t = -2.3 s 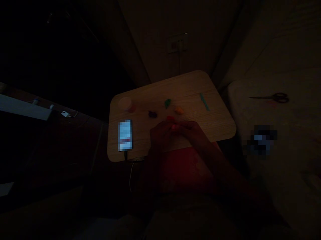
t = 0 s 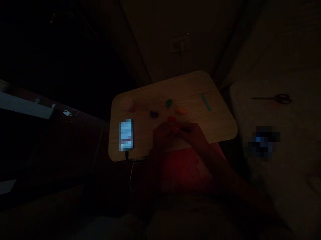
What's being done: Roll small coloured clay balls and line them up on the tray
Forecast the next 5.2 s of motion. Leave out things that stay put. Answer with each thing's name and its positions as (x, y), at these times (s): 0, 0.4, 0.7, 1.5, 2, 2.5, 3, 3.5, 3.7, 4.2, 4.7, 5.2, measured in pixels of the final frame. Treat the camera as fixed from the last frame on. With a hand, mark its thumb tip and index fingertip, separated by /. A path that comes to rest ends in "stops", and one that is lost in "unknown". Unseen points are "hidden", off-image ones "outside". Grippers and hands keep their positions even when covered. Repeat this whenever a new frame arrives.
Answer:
pink clay ball: (177, 129) (188, 120) (187, 114) stops
dark purple clay piece: (154, 114) (154, 114) (154, 114) (153, 117) (171, 128) (175, 130) (177, 133) (178, 135) (178, 134) (179, 133) (178, 134) (177, 130)
left hand: (178, 130)/(181, 127) (166, 126)/(167, 119) (157, 119)/(153, 109) (161, 117)/(159, 115) (175, 128)/(171, 125) (172, 127)/(175, 130) (184, 142)/(185, 129) (182, 136)/(187, 129) (183, 135)/(189, 126) (185, 137)/(189, 127) (182, 135)/(186, 128) (184, 136)/(182, 121)
right hand: (173, 131)/(173, 131) (187, 122)/(185, 120) (188, 115)/(186, 112) (182, 121)/(181, 111) (174, 134)/(171, 126) (174, 135)/(172, 127) (182, 136)/(172, 134) (178, 136)/(174, 135) (178, 134)/(175, 134) (179, 132)/(176, 132) (177, 131)/(174, 135) (177, 126)/(174, 132)

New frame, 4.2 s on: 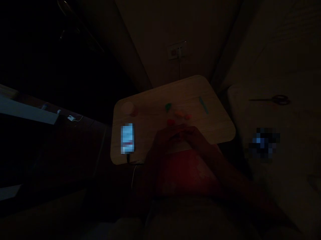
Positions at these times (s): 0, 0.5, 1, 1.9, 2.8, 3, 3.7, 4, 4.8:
dark purple clay piece: (178, 135) (177, 136) (175, 133) (171, 133) stops
left hand: (184, 139)/(187, 129) (181, 137)/(184, 131) (182, 138)/(181, 124) (176, 134)/(178, 129) (175, 134)/(174, 133) (175, 134)/(173, 131) (174, 135)/(176, 136) (173, 133)/(175, 134) (169, 130)/(174, 134)
right hand: (178, 134)/(175, 135) (175, 134)/(173, 138) (175, 129)/(173, 135) (172, 138)/(170, 140) (170, 138)/(168, 134) (170, 138)/(167, 134) (170, 136)/(170, 141) (170, 137)/(169, 137) (169, 137)/(165, 134)

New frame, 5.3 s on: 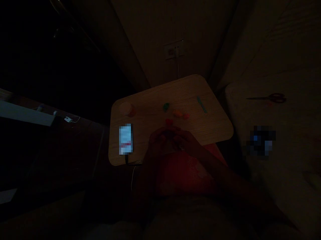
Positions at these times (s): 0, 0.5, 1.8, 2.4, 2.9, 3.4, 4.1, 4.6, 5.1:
dark purple clay piece: (169, 134) (170, 134) (169, 127) (171, 128) (168, 130) (169, 131) (168, 129) (120, 106) (125, 105)
left hand: (163, 135)/(171, 131) (167, 132)/(171, 134) (174, 130)/(171, 125) (172, 129)/(172, 125) (171, 130)/(172, 129) (173, 131)/(173, 129) (170, 131)/(172, 127) (121, 109)/(121, 105) (127, 109)/(129, 109)
right hand: (172, 136)/(171, 146) (168, 138)/(169, 136) (173, 127)/(173, 130) (171, 128)/(169, 128) (171, 128)/(168, 131) (171, 128)/(169, 134) (177, 125)/(176, 135) (173, 127)/(173, 134) (173, 129)/(172, 134)

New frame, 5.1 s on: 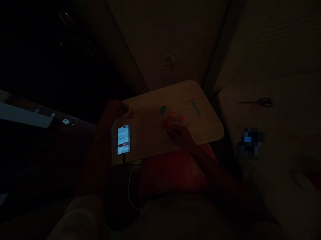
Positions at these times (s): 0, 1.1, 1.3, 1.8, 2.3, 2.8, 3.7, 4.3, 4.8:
dark purple clay piece: (124, 108) (116, 106) (118, 108) (153, 117) (173, 125) (167, 132) (171, 132) (175, 133) (176, 134)
left hand: (126, 112)/(128, 111) (117, 107)/(117, 105) (118, 108)/(117, 106) (153, 119)/(147, 117) (173, 130)/(167, 124) (166, 127)/(166, 121) (174, 134)/(172, 125) (177, 133)/(179, 128) (173, 131)/(179, 128)
right hand: (168, 130)/(168, 135) (168, 132)/(169, 137) (168, 132)/(168, 137) (170, 128)/(168, 124) (175, 129)/(173, 126) (169, 138)/(163, 132) (170, 136)/(167, 131) (171, 136)/(168, 135) (171, 136)/(168, 135)

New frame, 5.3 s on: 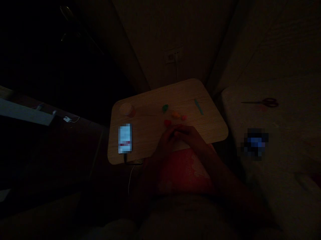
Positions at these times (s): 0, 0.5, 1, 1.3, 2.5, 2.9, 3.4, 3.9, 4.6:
left hand: (181, 134)/(182, 126) (180, 139)/(181, 125) (181, 141)/(181, 129) (180, 139)/(180, 130) (179, 138)/(180, 125) (181, 142)/(181, 126) (178, 141)/(180, 130) (175, 135)/(180, 130) (180, 138)/(178, 125)
right hand: (174, 134)/(172, 133) (174, 134)/(172, 133) (177, 132)/(172, 138) (177, 131)/(172, 138) (173, 130)/(171, 136) (173, 132)/(174, 139) (176, 133)/(169, 136) (175, 134)/(166, 138) (174, 132)/(172, 134)

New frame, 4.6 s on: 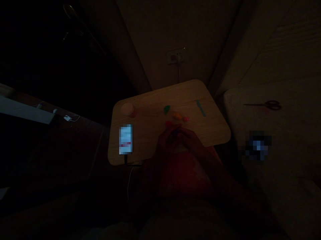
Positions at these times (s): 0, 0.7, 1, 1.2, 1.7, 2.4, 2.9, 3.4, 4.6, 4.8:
left hand: (182, 140)/(180, 126) (180, 140)/(183, 132) (176, 136)/(179, 132) (176, 138)/(179, 129) (177, 138)/(181, 130) (179, 140)/(183, 128) (183, 142)/(180, 124) (178, 136)/(181, 129) (176, 140)/(181, 129) (176, 140)/(181, 130)
right hand: (177, 134)/(174, 135) (177, 134)/(175, 143) (171, 137)/(171, 146) (169, 136)/(171, 141) (176, 133)/(175, 141) (175, 137)/(176, 140) (178, 132)/(177, 137) (178, 133)/(175, 142) (176, 136)/(180, 142) (176, 137)/(179, 141)

